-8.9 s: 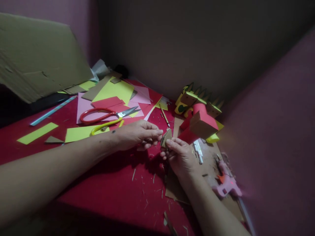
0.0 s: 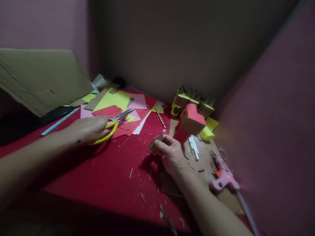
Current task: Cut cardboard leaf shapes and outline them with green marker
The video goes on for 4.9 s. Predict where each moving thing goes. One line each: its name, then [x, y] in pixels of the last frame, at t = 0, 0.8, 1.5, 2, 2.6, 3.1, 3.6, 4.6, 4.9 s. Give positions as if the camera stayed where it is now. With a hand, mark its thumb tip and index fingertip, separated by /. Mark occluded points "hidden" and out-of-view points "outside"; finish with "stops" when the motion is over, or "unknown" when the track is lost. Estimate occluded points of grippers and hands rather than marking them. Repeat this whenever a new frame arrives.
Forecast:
brown cardboard leaf shape: [156, 142] [151, 141] [151, 136] [151, 142] [148, 159] [155, 144] [151, 149] [153, 141] [156, 140]
left hand: [112, 127]/[106, 129] [157, 134]/[152, 138] [152, 139]/[153, 141] [152, 144]/[152, 146] [153, 166]/[151, 158] [155, 139]/[151, 141] [157, 142]/[150, 148] [152, 147]/[149, 147] [156, 149]/[151, 145]
right hand: [152, 141]/[156, 142] [143, 144]/[148, 149] [147, 145]/[149, 144] [156, 143]/[146, 145] [153, 164]/[143, 164] [147, 142]/[156, 146] [147, 145]/[153, 148] [151, 143]/[157, 141] [153, 140]/[159, 140]

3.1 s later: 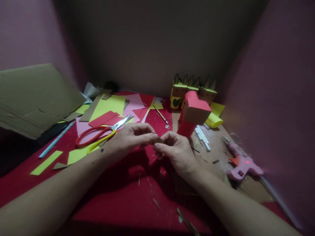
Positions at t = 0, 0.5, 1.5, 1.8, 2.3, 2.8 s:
brown cardboard leaf shape: [158, 143] [154, 149] [156, 141] [158, 139] stops
left hand: [158, 138]/[154, 141] [159, 141]/[154, 148] [155, 147]/[153, 148] [161, 148]/[154, 146] [161, 146]/[149, 152] [160, 144]/[149, 150]
right hand: [148, 144]/[160, 145] [148, 147]/[157, 148] [153, 143]/[160, 139] [155, 140]/[162, 138] [157, 139]/[164, 137] [156, 139]/[160, 136]

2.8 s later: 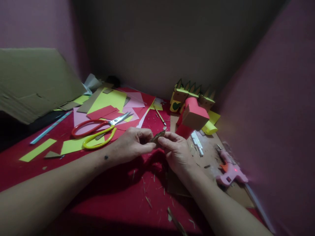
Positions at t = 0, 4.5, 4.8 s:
red and yellow handled scissors: [102, 127] [140, 125] [135, 124]
brown cardboard leaf shape: [157, 138] [154, 135] [150, 132]
left hand: [158, 144]/[147, 149] [153, 137]/[145, 132] [149, 134]/[142, 129]

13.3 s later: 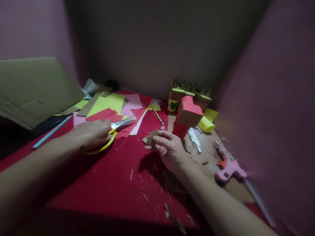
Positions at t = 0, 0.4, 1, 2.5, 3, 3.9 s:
red and yellow handled scissors: [109, 131] [101, 129] stops
brown cardboard leaf shape: [145, 140] [147, 136] [151, 129] [146, 128] [145, 130] [144, 134]
brown cardboard leaf shape: [152, 138] [158, 131] [158, 133] [154, 135] [154, 136] [152, 140]
right hand: [150, 137]/[155, 135] [156, 135]/[161, 128] [155, 138]/[159, 129] [152, 141]/[155, 130] [154, 140]/[156, 131] [148, 142]/[149, 136]

